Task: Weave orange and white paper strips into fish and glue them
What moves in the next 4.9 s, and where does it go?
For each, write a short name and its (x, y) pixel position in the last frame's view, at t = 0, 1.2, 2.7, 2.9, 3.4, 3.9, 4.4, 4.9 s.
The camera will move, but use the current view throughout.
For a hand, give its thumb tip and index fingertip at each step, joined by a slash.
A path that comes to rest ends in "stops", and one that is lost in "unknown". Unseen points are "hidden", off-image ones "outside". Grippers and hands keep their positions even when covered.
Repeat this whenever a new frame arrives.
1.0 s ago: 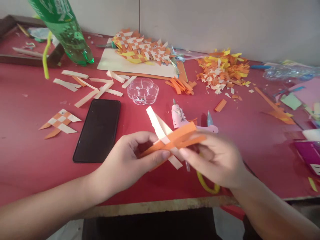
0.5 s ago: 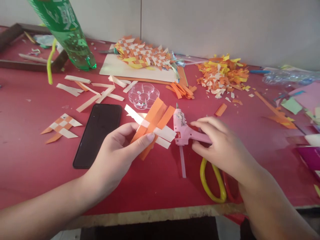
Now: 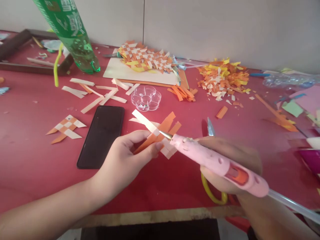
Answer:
woven orange and white paper strips: (157, 135) (157, 134) (178, 164) (179, 167) (179, 171) (179, 170) (177, 172) (175, 170)
pink hot glue gun: (216, 163) (212, 161) (181, 139) stops
left hand: (161, 145)/(158, 151) (158, 143)/(160, 148) (176, 170)/(187, 165) (172, 177)/(187, 179) (171, 176)/(182, 180) (175, 176)/(188, 172) (177, 163)/(189, 169) (175, 157)/(186, 159)
right hand: (200, 158)/(199, 150) (206, 155)/(203, 158) (208, 149)/(196, 147) (202, 164)/(186, 160) (187, 169)/(181, 170) (190, 168)/(181, 169) (190, 171)/(181, 171) (192, 168)/(179, 167)

